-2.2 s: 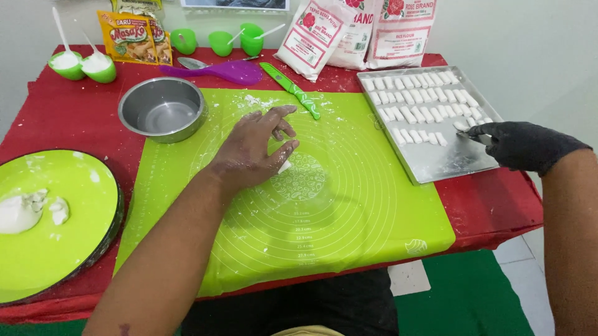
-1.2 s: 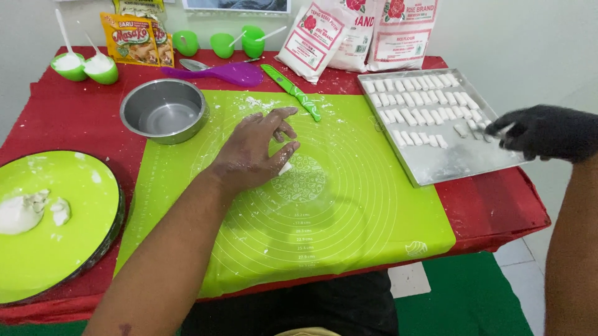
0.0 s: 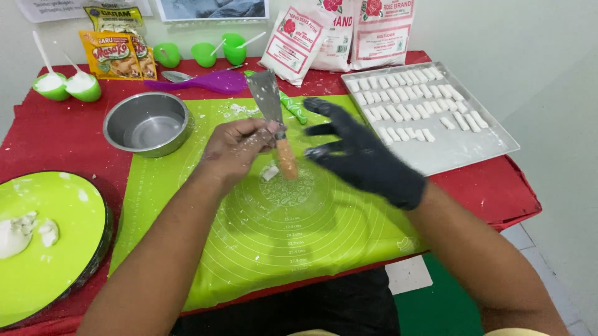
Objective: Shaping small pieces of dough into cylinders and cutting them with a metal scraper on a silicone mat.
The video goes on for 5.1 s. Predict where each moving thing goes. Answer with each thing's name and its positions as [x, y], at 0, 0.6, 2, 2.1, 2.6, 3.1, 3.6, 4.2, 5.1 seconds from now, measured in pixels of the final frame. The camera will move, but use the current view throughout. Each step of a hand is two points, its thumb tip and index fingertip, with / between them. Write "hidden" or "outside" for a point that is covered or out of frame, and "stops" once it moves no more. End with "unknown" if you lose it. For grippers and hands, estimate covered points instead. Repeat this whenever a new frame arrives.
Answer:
metal scraper with wooden handle: [275, 123] [263, 112] [267, 114] stops
clump of dough bits: [416, 133] [416, 133] [416, 133] [416, 133] [414, 135] [418, 140] [415, 154] stops
left hand: [277, 125]/[281, 131] [263, 115]/[272, 110] [266, 117]/[273, 120] stops
right hand: [308, 153]/[305, 102] [447, 145]/[437, 122] [433, 152]/[424, 140] [432, 143]/[422, 135] [417, 146]/[409, 124] [416, 147]/[413, 132] [425, 161]/[415, 146] [441, 144]/[434, 125] [441, 143]/[432, 122]

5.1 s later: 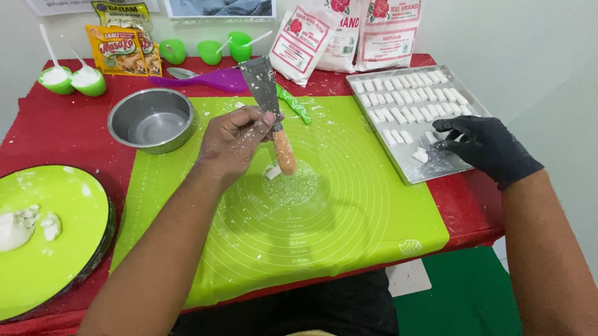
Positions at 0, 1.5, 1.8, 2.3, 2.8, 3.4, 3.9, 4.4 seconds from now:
right hand: [445, 147]/[436, 126] [443, 135]/[435, 119] [420, 141]/[417, 121] [414, 142]/[408, 121] [409, 137]/[407, 118] [408, 143]/[402, 121] [399, 141]/[405, 120] [402, 138]/[405, 117]

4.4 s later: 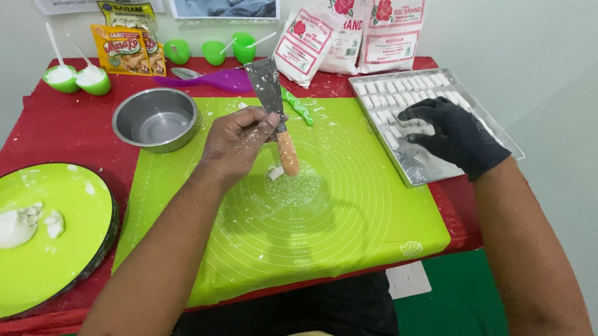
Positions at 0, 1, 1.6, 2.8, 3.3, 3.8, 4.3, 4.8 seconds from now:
right hand: [404, 140]/[407, 119] [394, 143]/[400, 118] [442, 142]/[444, 119] [417, 140]/[408, 124] [411, 142]/[399, 128] [424, 142]/[411, 134] [424, 135]/[412, 129] [428, 162]/[413, 152]

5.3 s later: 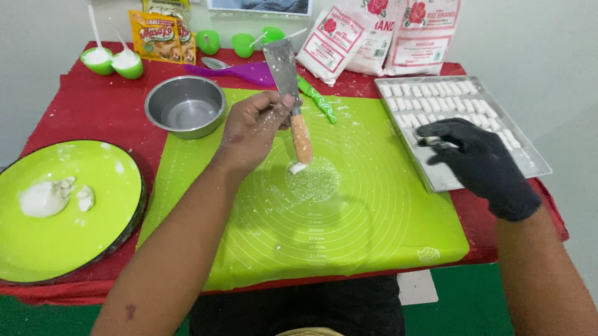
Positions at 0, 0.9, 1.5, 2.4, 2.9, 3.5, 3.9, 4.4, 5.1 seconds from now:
metal scraper with wooden handle: [292, 101] [265, 96] [275, 115] [286, 144] [283, 139] [287, 126] hidden hidden hidden
small dough offcut: [297, 168] [306, 161] [312, 157] hidden hidden hidden hidden hidden hidden
clump of dough bits: [430, 140] [360, 149] [311, 155] hidden hidden hidden [329, 129] [324, 134] hidden
left hand: [290, 100]/[299, 101] [264, 88]/[269, 97] [273, 107]/[280, 118] [284, 137]/[281, 145] [279, 138]/[277, 142] [283, 126]/[281, 124] [297, 115]/[304, 111] [293, 117]/[294, 109] [291, 109]/[296, 99]
right hand: [431, 144]/[422, 135] [297, 180]/[284, 174] [304, 166]/[300, 152] [318, 127]/[318, 154] [279, 190]/[279, 172] [322, 140]/[321, 146] [313, 140]/[312, 117] [310, 136]/[303, 130] [315, 120]/[328, 164]

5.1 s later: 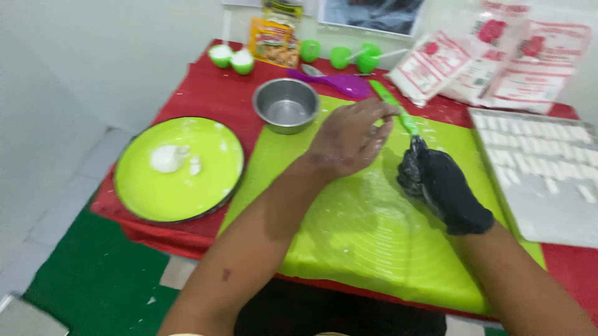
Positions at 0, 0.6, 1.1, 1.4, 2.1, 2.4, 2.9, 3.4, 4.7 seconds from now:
left hand: [391, 120]/[397, 113] [194, 153]/[194, 136] [192, 164]/[193, 156] [192, 172]/[194, 165] [196, 172]/[204, 162] [196, 176]/[204, 161] [188, 186]/[203, 166] [229, 157]/[234, 146] [387, 159]/[395, 140]
right hand: [406, 136]/[409, 180] [393, 161]/[381, 157] [391, 160]/[378, 159] [388, 159]/[377, 165] [385, 162]/[374, 167] [385, 162]/[374, 166] [382, 163]/[371, 167] [381, 162]/[371, 158] [411, 153]/[416, 168]

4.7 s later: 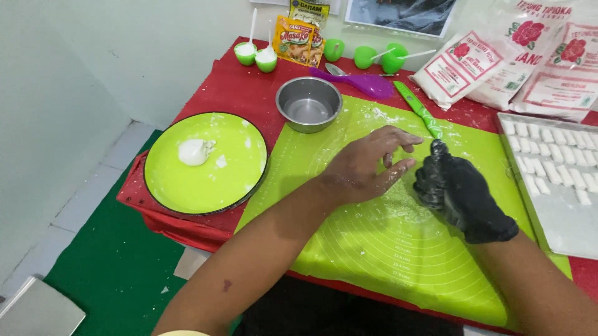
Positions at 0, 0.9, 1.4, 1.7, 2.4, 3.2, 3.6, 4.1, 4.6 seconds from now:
clump of dough bits: hidden [427, 157] hidden hidden hidden hidden hidden [435, 154] [440, 162]
left hand: [411, 162]/[420, 144] [398, 137]/[409, 125] [399, 139]/[411, 125] [403, 143]/[416, 131] stops
right hand: [434, 157]/[439, 173] [414, 161]/[410, 148] [450, 136]/[444, 179] [435, 144]/[438, 179] [416, 146]/[412, 154] [430, 146]/[422, 156] [432, 144]/[425, 163] [421, 155]/[415, 140] [449, 139]/[455, 174]

